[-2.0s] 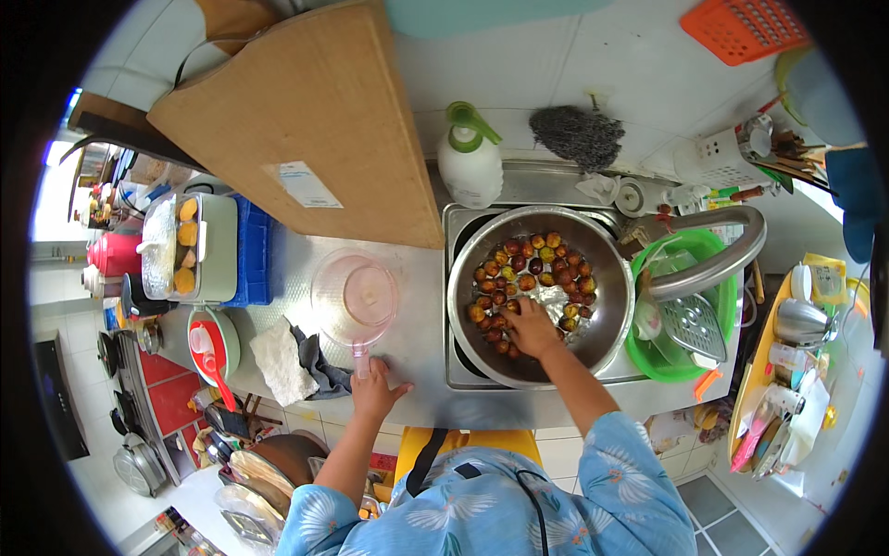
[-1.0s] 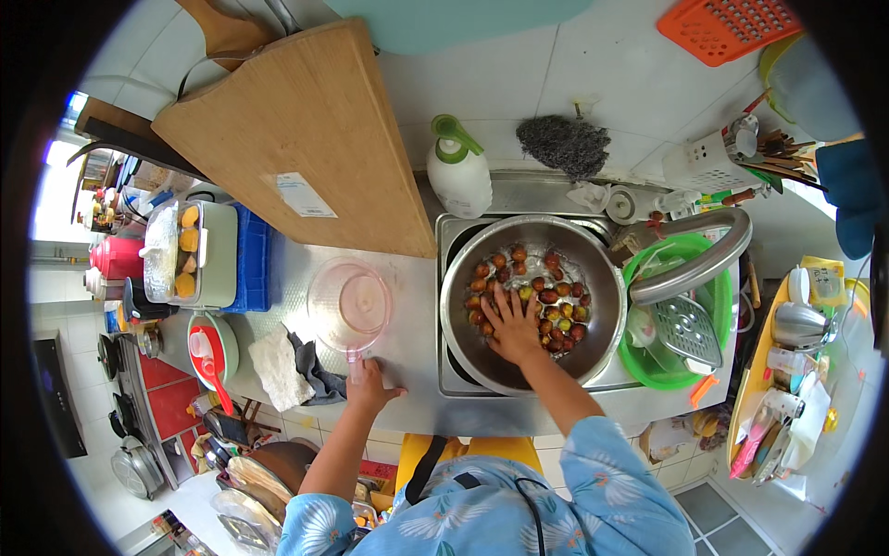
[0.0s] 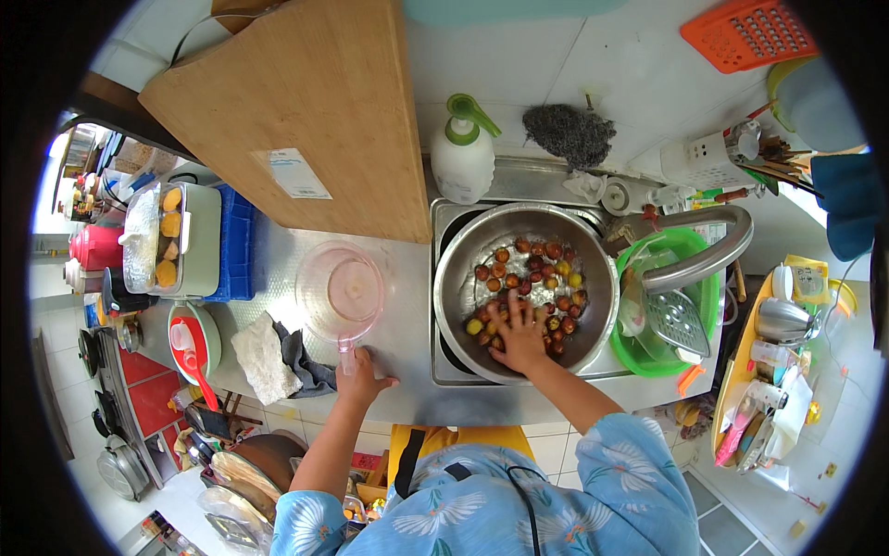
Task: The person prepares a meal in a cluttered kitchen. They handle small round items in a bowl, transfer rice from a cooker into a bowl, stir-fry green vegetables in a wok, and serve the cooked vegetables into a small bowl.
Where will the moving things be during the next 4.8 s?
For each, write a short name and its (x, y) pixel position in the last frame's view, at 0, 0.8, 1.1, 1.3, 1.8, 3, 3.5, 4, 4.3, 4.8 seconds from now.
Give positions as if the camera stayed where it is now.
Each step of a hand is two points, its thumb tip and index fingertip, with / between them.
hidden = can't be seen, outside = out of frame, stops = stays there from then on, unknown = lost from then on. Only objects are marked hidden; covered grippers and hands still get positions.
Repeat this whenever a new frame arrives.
blue hand towel: (845, 203) (845, 203) (845, 203) (845, 203) (845, 203) (845, 203) (828, 182) hidden hidden hidden
left hand: (394, 384)/(367, 359) (395, 384)/(366, 361) (394, 382)/(367, 358) (393, 383)/(365, 360) (395, 382)/(365, 358) (445, 371)/(440, 356) (384, 434)/(378, 425) (355, 457)/(350, 451) (313, 460)/(310, 455) (249, 405)/(254, 396)
right hand: (494, 349)/(491, 306) (509, 295)/(508, 261) (492, 343)/(476, 310) (500, 289)/(503, 254) (507, 291)/(510, 263) (849, 223)/(864, 249) (840, 181)/(840, 178) (702, 314)/(717, 306) (475, 338)/(509, 306) (368, 328)/(365, 299)

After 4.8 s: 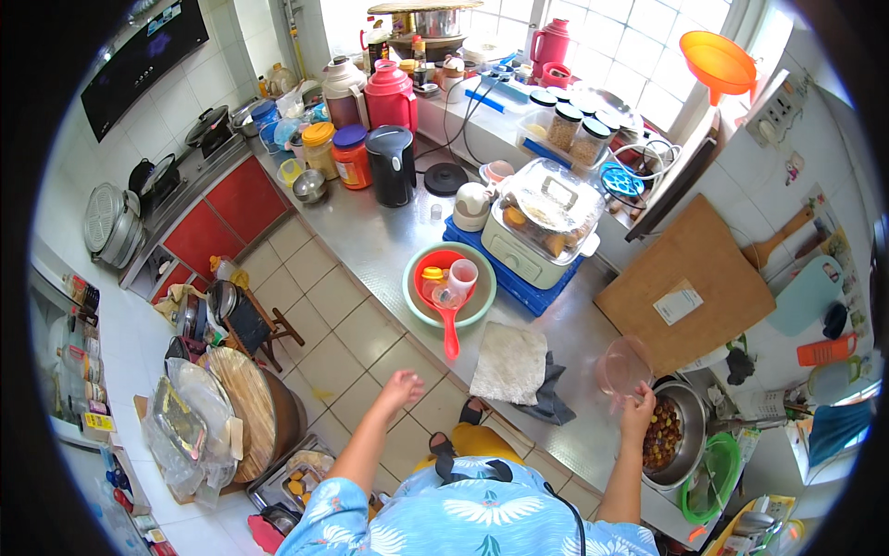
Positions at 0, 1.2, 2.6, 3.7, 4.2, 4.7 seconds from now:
clear plastic steamer lid: (550, 206) (549, 199) (696, 426) (721, 438) (730, 435) (728, 436)
left hand: (415, 376)/(414, 372) (372, 278)/(372, 276) (368, 344)/(366, 351) (358, 358)/(354, 361) (339, 369)/(333, 374) (367, 346)/(361, 350)
right hand: (630, 397)/(642, 381) (565, 201)/(570, 196) (720, 439)/(723, 437) (731, 436)/(730, 433) stops

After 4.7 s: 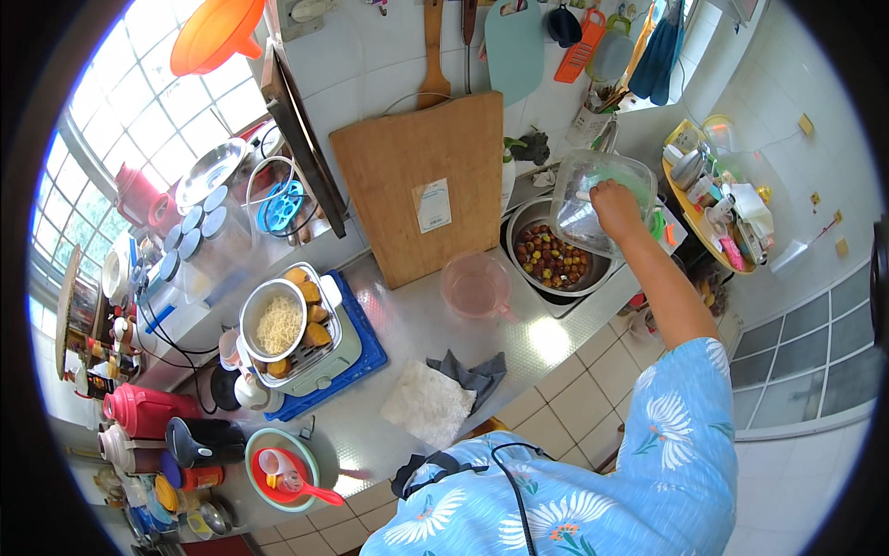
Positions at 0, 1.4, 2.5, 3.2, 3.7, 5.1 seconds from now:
clear plastic steamer lid: (600, 202) (465, 294) (457, 295) (457, 295) (457, 295) hidden
left hand: (378, 508)/(382, 514) (400, 532)/(404, 536) (384, 497)/(386, 501) (440, 445)/(436, 446) (529, 387)/(525, 385) (601, 387)/(592, 388)
right hand: (602, 202)/(601, 199) (456, 289)/(457, 283) (553, 434)/(565, 411) (624, 478)/(640, 470) (609, 507)/(615, 510) (613, 490)/(612, 491)

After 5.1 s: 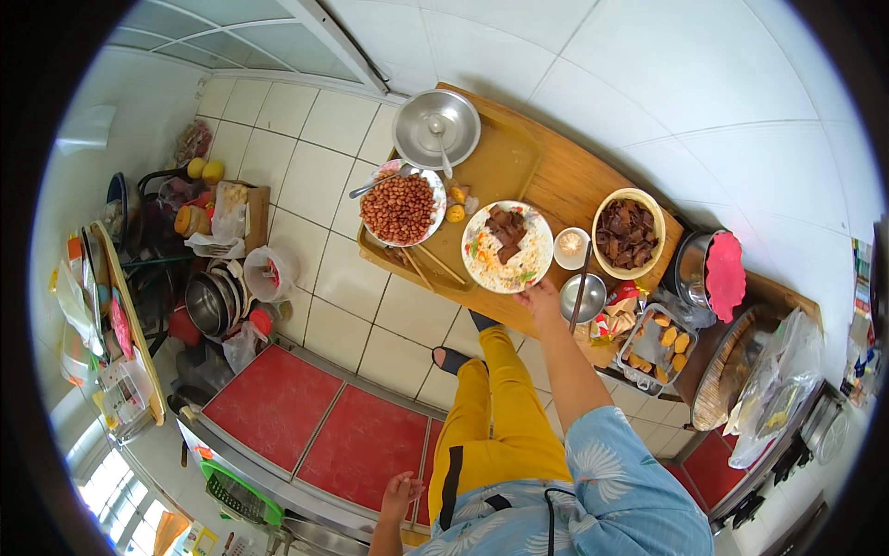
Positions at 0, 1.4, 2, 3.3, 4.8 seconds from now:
plate of rice and meat: (507, 246) (514, 297) stops
round yellow-green fruit: (460, 193) (458, 193) (530, 244) stops
small orange food piece: (456, 213) (456, 213) (459, 225) (646, 331) hidden
empty steel bowl with spoon: (436, 129) (436, 129) (436, 129) (436, 129) (509, 164)
left hand: (405, 478)/(411, 474) (414, 475)/(419, 471) (423, 473)/(429, 469) (403, 432)/(406, 429) (426, 467)/(432, 463)
right hand: (527, 281)/(526, 274) (473, 222)/(460, 203) (471, 232)/(464, 218) (639, 329)/(646, 337) (528, 200)/(525, 201)

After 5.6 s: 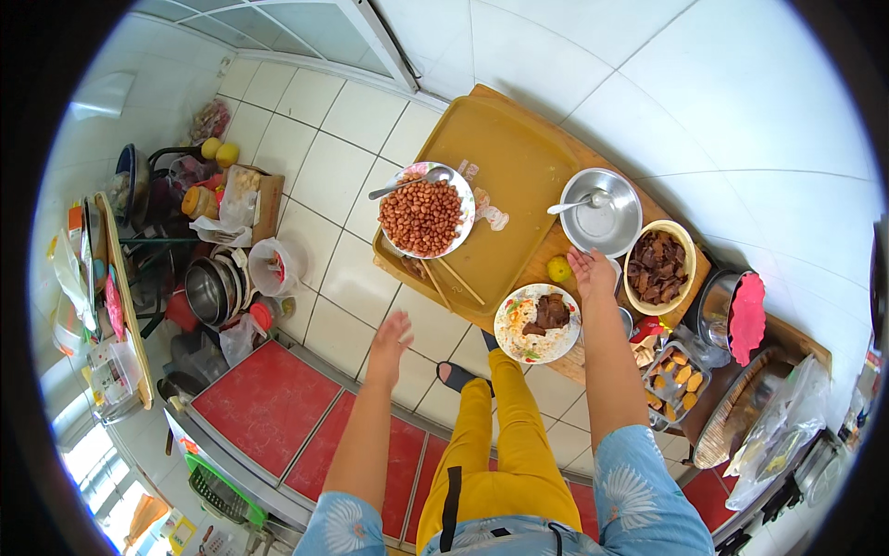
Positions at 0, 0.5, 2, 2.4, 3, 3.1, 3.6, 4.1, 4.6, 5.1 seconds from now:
plate of peanuts with spoon: (425, 211) (427, 209) (468, 144) stops
pair of light wooden chopsticks: (449, 282) (449, 282) (431, 254) (445, 263) stops
brown food scraps: (414, 265) hidden (412, 255) (419, 259) (249, 303) (236, 308) hidden hidden hidden hidden
left hand: (395, 322)/(399, 315) (385, 238)/(400, 240) (429, 271)/(426, 257) (424, 265)/(423, 258) (252, 300)/(251, 297) (239, 304)/(237, 300) (315, 365)/(319, 366) (283, 468)/(274, 459) (291, 468)/(283, 457) (286, 473)/(281, 462)
right hand: (593, 248)/(586, 247) (589, 266)/(576, 265) (459, 289)/(473, 279) (515, 359)/(514, 351) (589, 414)/(589, 412) (592, 424)/(593, 421) (531, 421)/(533, 415) (509, 370)/(508, 363) (456, 376)/(457, 380) (480, 380)/(480, 381)

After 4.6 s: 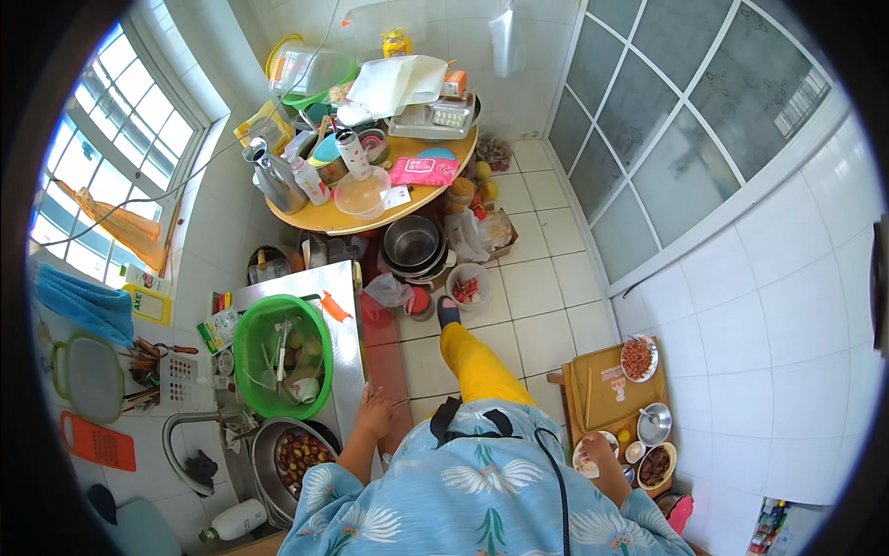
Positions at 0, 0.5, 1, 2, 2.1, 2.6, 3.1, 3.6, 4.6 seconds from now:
left hand: (394, 413)/(391, 400) (394, 414)/(396, 403) (393, 411)/(392, 403) (427, 461)/(426, 458) (444, 504)/(441, 502) outside outside outside outside
right hand: (582, 442)/(581, 444) (582, 453)/(578, 454) (586, 417)/(583, 419) (605, 442)/(603, 445) (615, 437)/(614, 442) (585, 382)/(584, 384) (474, 516)/(473, 514) outside outside

